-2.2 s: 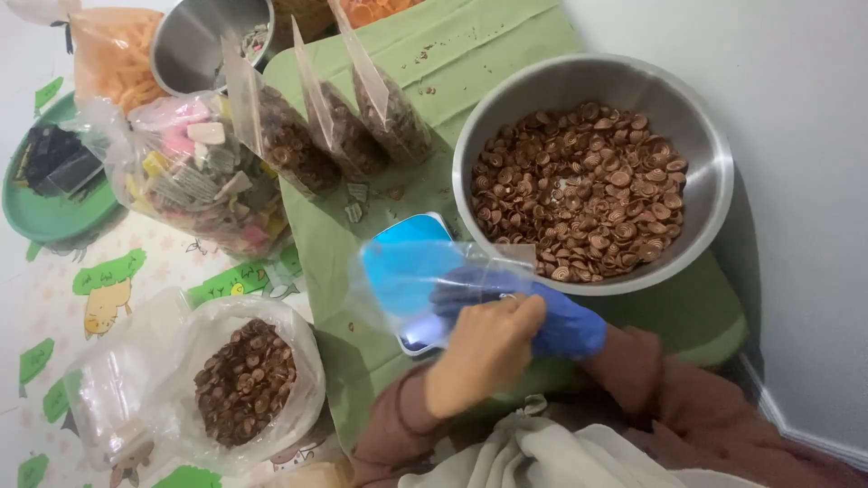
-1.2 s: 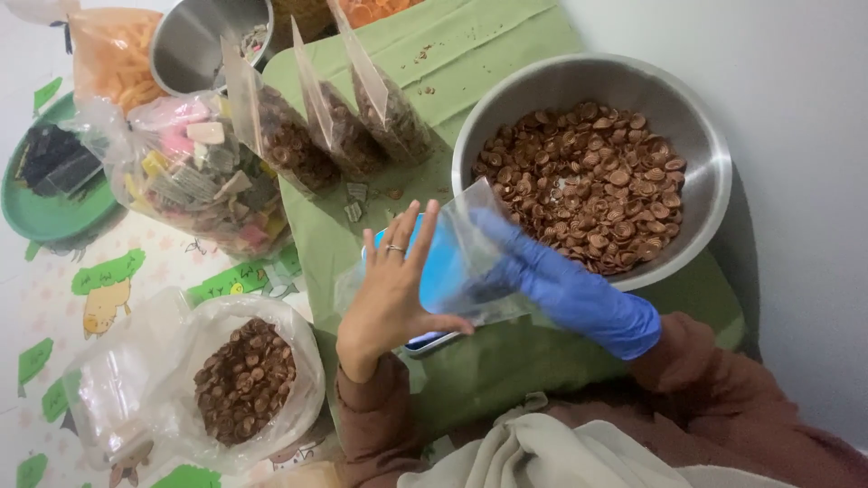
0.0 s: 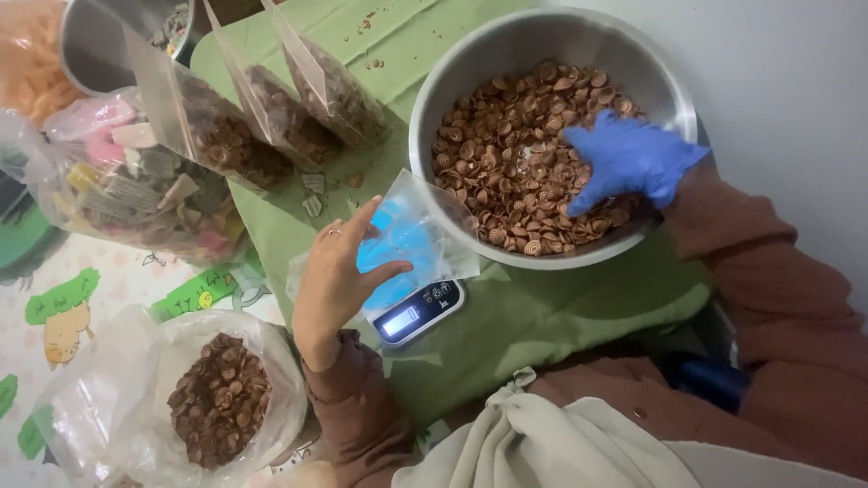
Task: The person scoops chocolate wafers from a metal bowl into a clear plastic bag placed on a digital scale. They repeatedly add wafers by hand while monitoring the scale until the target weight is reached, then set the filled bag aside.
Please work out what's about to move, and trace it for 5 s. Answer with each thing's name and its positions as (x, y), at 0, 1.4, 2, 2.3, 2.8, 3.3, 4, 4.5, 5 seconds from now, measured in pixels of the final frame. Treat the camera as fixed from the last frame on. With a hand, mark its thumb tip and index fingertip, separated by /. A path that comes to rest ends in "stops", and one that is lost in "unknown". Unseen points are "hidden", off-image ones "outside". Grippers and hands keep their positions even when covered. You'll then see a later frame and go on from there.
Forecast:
clear plastic zip bag: (391, 251) (386, 236) (386, 239) (387, 239) (386, 239) (386, 241) (388, 236) (392, 231) (397, 231)
handful of chocolate wafers: hidden hidden hidden hidden (472, 188) (467, 168) (477, 156) (477, 128) (466, 151)
left hand: (410, 268)/(377, 201) (397, 256)/(363, 189) (397, 259)/(365, 194) (398, 260)/(366, 195) (400, 262)/(367, 196) (396, 258)/(367, 194) (401, 257)/(369, 192) (403, 249)/(366, 182) (409, 251)/(371, 183)
right hand: (559, 216)/(562, 144) (464, 213)/(442, 156) (473, 239)/(447, 190) (476, 240)/(454, 194) (479, 207)/(448, 178) (464, 189)/(436, 155) (459, 101)/(441, 145) (499, 69)/(457, 85) (478, 94)/(454, 100)

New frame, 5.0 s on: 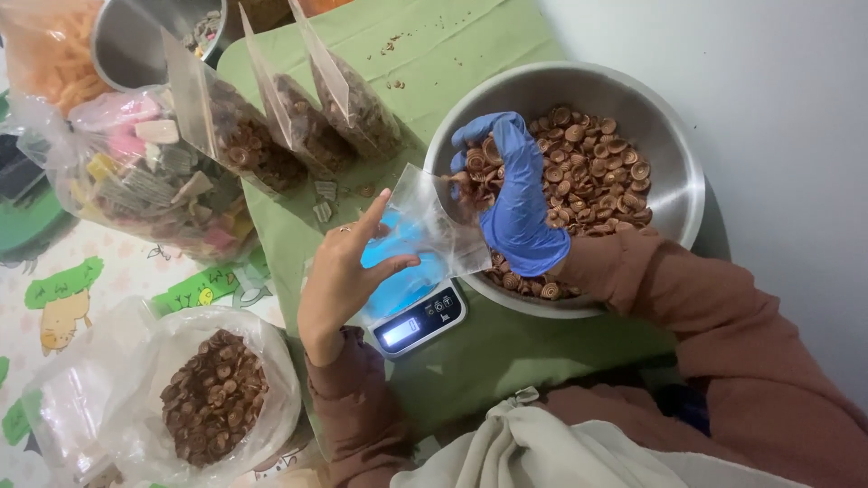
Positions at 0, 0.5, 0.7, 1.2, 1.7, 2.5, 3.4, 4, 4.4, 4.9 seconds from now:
handful of chocolate wafers: (480, 172) (478, 178) (476, 183) (472, 185) (461, 207) hidden hidden hidden hidden hidden
handful of chocolate wafers: hidden hidden hidden hidden hidden hidden hidden (501, 162) (484, 167) (463, 190)
right hand: (495, 119)/(472, 123) (486, 134)/(464, 141) (480, 142)/(462, 149) (476, 142)/(462, 135) (459, 163)/(461, 179) (464, 245)/(461, 195) (470, 246)/(465, 221) (490, 124)/(472, 151) (489, 108)/(479, 134) (472, 133)/(462, 157)

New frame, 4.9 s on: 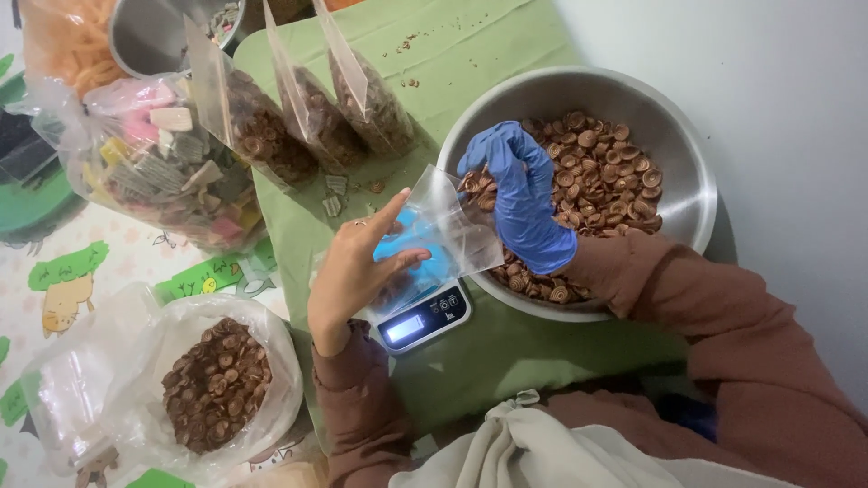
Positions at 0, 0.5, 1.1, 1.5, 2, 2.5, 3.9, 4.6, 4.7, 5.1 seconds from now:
handful of chocolate wafers: (480, 187) (479, 192) (479, 191) (478, 195) (475, 205) hidden hidden hidden hidden hidden
handful of chocolate wafers: hidden hidden hidden hidden hidden hidden (510, 197) (486, 189) (482, 199) (472, 212)
right hand: (492, 131)/(481, 154) (480, 141)/(469, 159) (478, 138)/(465, 159) (480, 141)/(466, 170) (502, 144)/(480, 161) (482, 220)/(474, 185) (491, 196)/(488, 193) (495, 126)/(481, 149) (493, 129)/(474, 154) (494, 130)/(459, 156)

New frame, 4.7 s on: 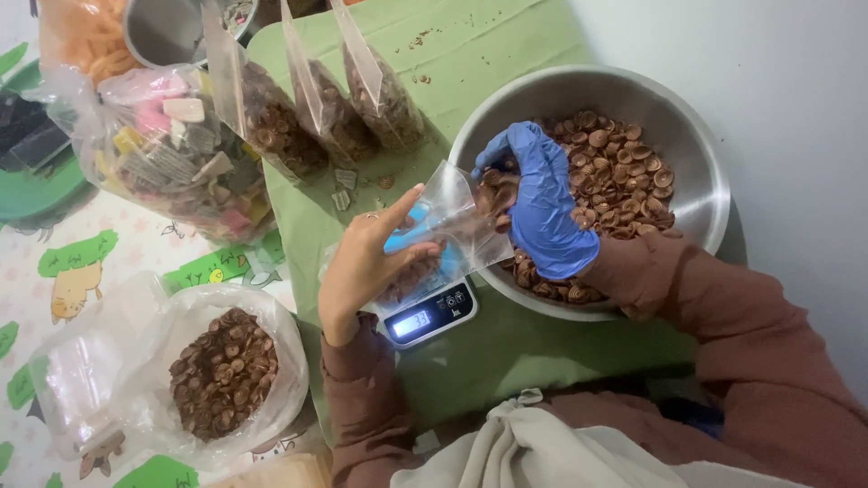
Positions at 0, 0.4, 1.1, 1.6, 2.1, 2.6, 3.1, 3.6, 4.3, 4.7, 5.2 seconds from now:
clear plastic zip bag: (426, 241) (427, 242) (423, 242) (317, 231) (360, 262) (423, 246) (453, 234) (438, 231) (442, 238) (445, 231) (447, 232)
handful of chocolate wafers: hidden hidden hidden hidden hidden hidden hidden (530, 169) (548, 144) (528, 159) (521, 178)
left hand: (439, 252)/(422, 191) (439, 252)/(422, 190) (434, 249)/(419, 190) (303, 269)/(254, 188) (354, 293)/(317, 225) (417, 263)/(402, 203) (452, 253)/(439, 190) (444, 243)/(424, 178) (449, 244)/(430, 181) stops
right hand: (509, 124)/(488, 150) (510, 125)/(475, 151) (493, 153)/(485, 160) (450, 344)/(432, 322) (390, 350)/(399, 340) (553, 230)/(561, 215) (518, 261)/(511, 198) (509, 188)/(506, 165) (570, 81)/(530, 117) (558, 101)/(522, 134) (557, 128)/(527, 155)

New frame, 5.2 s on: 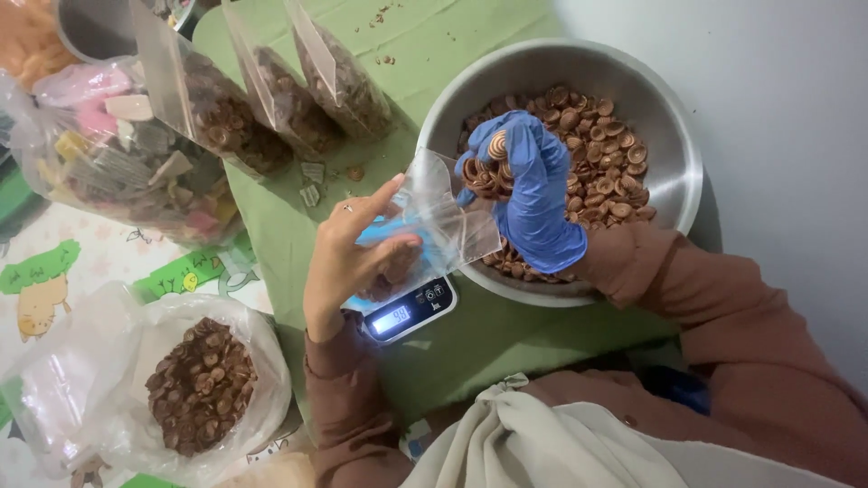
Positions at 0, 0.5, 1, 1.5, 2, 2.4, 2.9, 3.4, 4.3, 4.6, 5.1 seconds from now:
handful of chocolate wafers: (487, 172) (476, 185) (477, 194) (473, 196) hidden hidden hidden hidden hidden hidden hidden
handful of chocolate wafers: hidden hidden hidden hidden hidden hidden hidden (474, 195) (537, 117) (511, 145) (497, 155)
right hand: (519, 118)/(492, 147) (493, 130)/(480, 152) (482, 143)/(473, 150) (478, 148)/(471, 153) (483, 152)/(476, 160) (478, 194)/(479, 159) (472, 244)/(469, 190) (455, 216)/(444, 192) (534, 77)/(514, 95) (531, 99)/(514, 121) (515, 129)/(507, 137)

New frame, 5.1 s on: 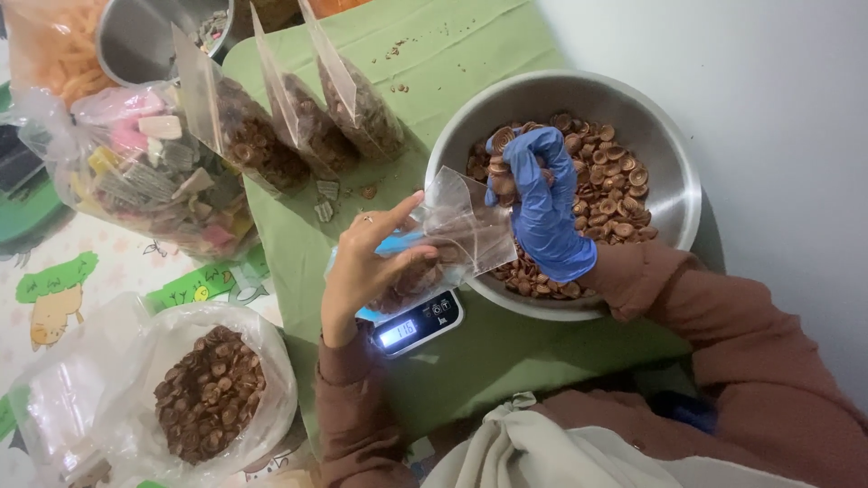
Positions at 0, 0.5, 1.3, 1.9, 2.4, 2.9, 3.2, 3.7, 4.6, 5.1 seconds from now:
clear plastic zip bag: (430, 245) (431, 245) (431, 246) (429, 247) (352, 247) (391, 252) (397, 247) (405, 252) (413, 252) (413, 252)
handful of chocolate wafers: (506, 172) (497, 195) (486, 224) hidden hidden hidden hidden hidden hidden hidden
handful of chocolate wafers: hidden hidden hidden hidden hidden (475, 221) (497, 207) (507, 165) (494, 189) (479, 210)
left hand: (437, 255)/(419, 198) (437, 256)/(418, 196) (438, 257)/(420, 199) (433, 256)/(415, 197) (344, 271)/(333, 209) (392, 268)/(374, 206) (398, 263)/(382, 204) (416, 261)/(399, 203) (422, 260)/(406, 205) (422, 260)/(408, 205)
right hand: (522, 148)/(515, 156) (504, 163)/(501, 174) (529, 164)/(505, 183) (522, 127)/(484, 163) (485, 272)/(460, 214) (480, 255)/(468, 232) (461, 194)/(469, 191) (507, 101)/(492, 139) (478, 162)/(469, 171) (472, 182)/(469, 176)

